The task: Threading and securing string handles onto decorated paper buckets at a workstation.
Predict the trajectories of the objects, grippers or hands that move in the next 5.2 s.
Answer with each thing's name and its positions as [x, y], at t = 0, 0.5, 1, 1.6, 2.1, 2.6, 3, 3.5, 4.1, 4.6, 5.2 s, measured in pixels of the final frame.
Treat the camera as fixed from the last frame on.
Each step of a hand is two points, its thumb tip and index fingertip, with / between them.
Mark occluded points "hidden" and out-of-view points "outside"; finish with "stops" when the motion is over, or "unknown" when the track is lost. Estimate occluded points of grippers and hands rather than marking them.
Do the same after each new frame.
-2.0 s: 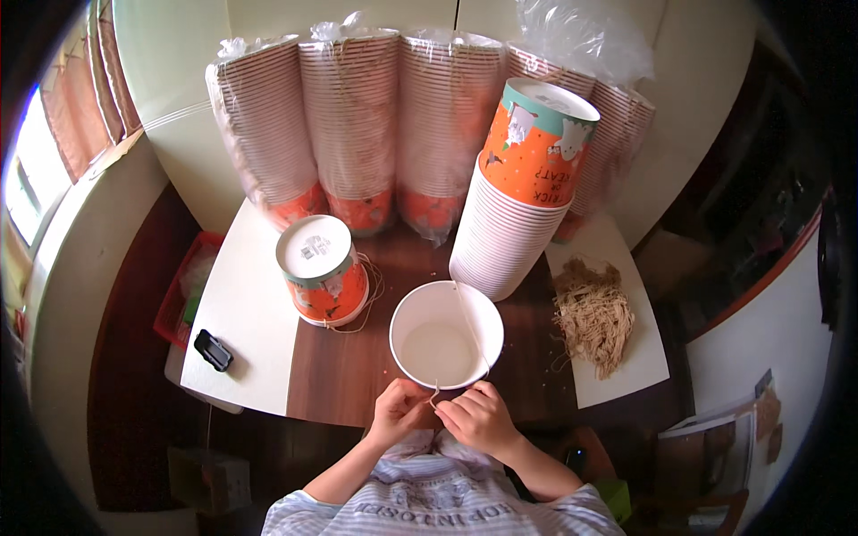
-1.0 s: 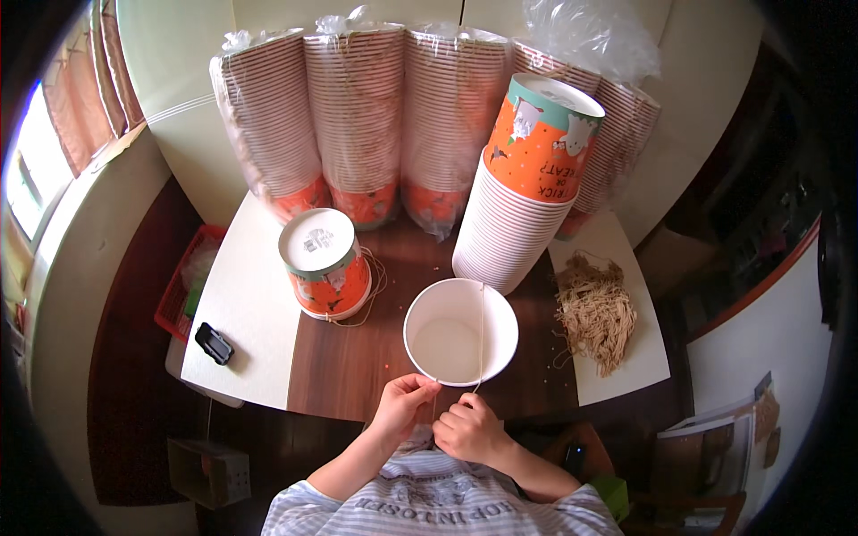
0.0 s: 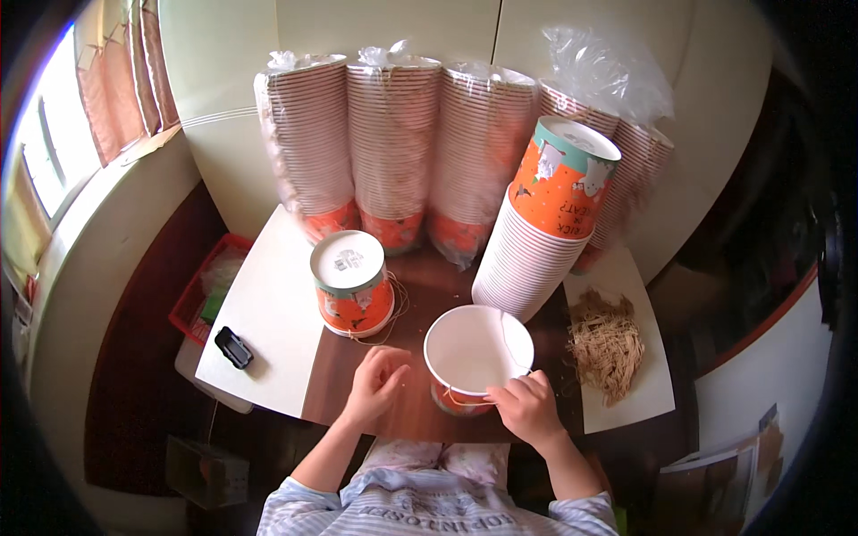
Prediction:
orange Halloween paper bucket: [477, 358] [376, 339] [349, 241] [357, 273] [357, 276] [368, 273] [367, 274] [369, 275] [364, 274] [363, 269] [348, 261]
short stack of orange buckets with handles: [353, 284] [353, 284] [353, 284] [359, 327] [359, 331] [371, 328] [370, 328] [371, 328] [369, 326] [379, 319] [377, 302]
tan twine string: [509, 373] [443, 324] [401, 295] hidden hidden hidden hidden hidden hidden hidden hidden
left hand: [406, 370]/[404, 356] [311, 300]/[321, 300] [303, 252]/[309, 265] [316, 287]/[321, 293] [317, 289]/[323, 296] [330, 304]/[336, 313] [331, 306]/[338, 315] [334, 308]/[340, 317] [333, 312]/[330, 317] [368, 289]/[363, 268] [371, 298]/[367, 279]
right hand: [493, 394]/[494, 390] [439, 288]/[426, 297] [392, 256]/[388, 263] [392, 290]/[392, 285] [392, 300]/[393, 291] [403, 289]/[401, 288] [406, 300]/[404, 300] [405, 301]/[404, 304] [416, 299]/[424, 290] [566, 161]/[584, 127] [582, 156]/[590, 148]

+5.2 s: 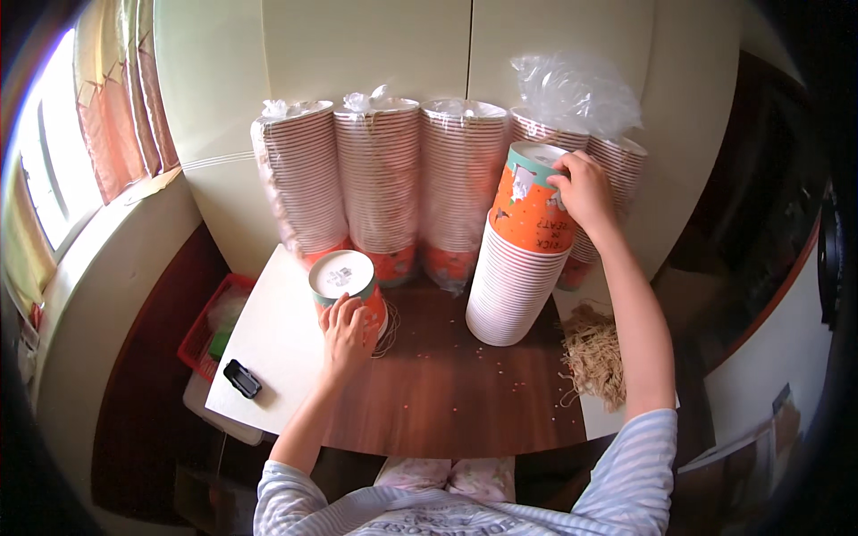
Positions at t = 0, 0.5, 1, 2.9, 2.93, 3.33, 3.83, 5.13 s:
short stack of orange buckets with handles: [377, 331] [340, 342] [358, 343] stops
orange Halloween paper bucket: [535, 198] [566, 117] [493, 332] [446, 421] [446, 421] [446, 423] [461, 413] [481, 419]
left hand: [370, 326]/[365, 308] [393, 339]/[389, 322] [394, 353]/[398, 316] [445, 377]/[433, 377] [447, 377]/[435, 375] [447, 374]/[435, 372] [428, 376]/[427, 370] [437, 412]/[426, 383]
right hand: [553, 177]/[560, 168] [617, 117]/[624, 110] [564, 309]/[546, 299] [461, 368]/[445, 373] [459, 367]/[445, 372] [455, 365]/[447, 372] [551, 373]/[551, 368] [523, 335]/[523, 327]

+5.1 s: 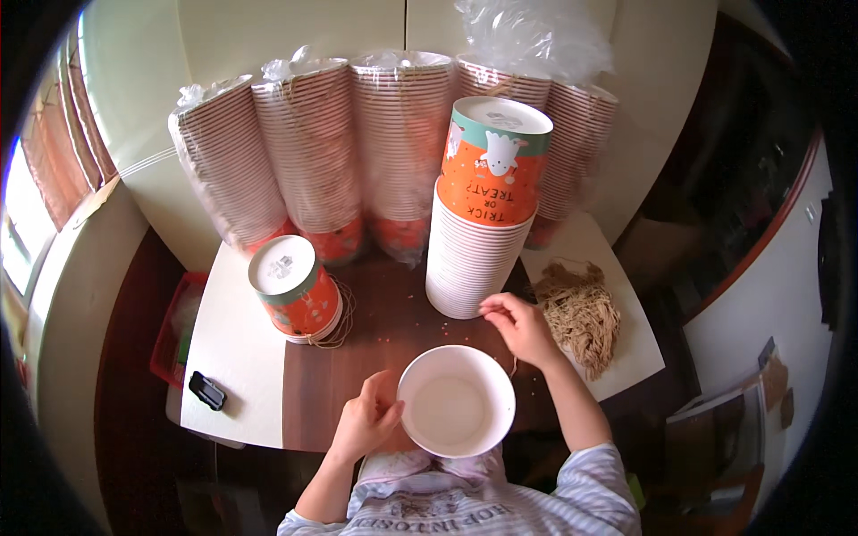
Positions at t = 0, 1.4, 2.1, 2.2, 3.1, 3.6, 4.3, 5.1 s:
tan twine string: [513, 359] [519, 339] [516, 349] [516, 349] [493, 356] [492, 356] [489, 356] [506, 357]
left hand: [404, 405]/[387, 375] [410, 380]/[405, 357] [409, 380]/[401, 374] [408, 380]/[401, 375] [393, 390]/[399, 381] [397, 396]/[400, 383] [362, 399]/[365, 398] [404, 391]/[405, 382]
right hand: [488, 312]/[487, 304] [437, 353]/[431, 349] [422, 375]/[418, 367] [421, 376]/[417, 368] [415, 387]/[413, 384] [413, 388]/[412, 385] [411, 394]/[408, 390] [428, 387]/[422, 382]

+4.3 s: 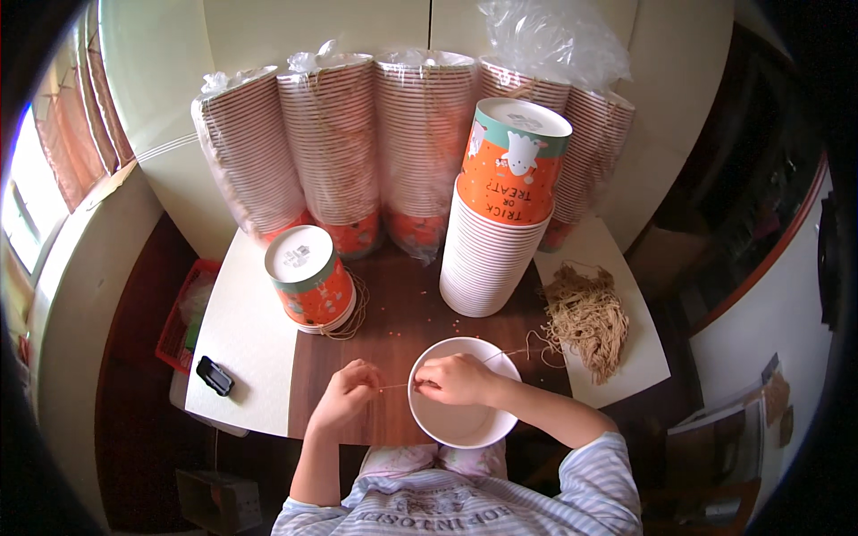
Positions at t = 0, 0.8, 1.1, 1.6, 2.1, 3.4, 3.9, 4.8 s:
tan twine string: [500, 354] [517, 355] [513, 350] [502, 358] stops
left hand: [372, 390]/[375, 389] [414, 384]/[416, 376] [410, 380]/[414, 378] [401, 379]/[398, 377] [397, 374]/[395, 365] [404, 379]/[402, 374] stops
right hand: [421, 388]/[418, 384] [439, 381]/[433, 375] [428, 382]/[427, 376] [411, 395]/[415, 384] [414, 383]/[416, 379] [416, 376]/[416, 373] stops

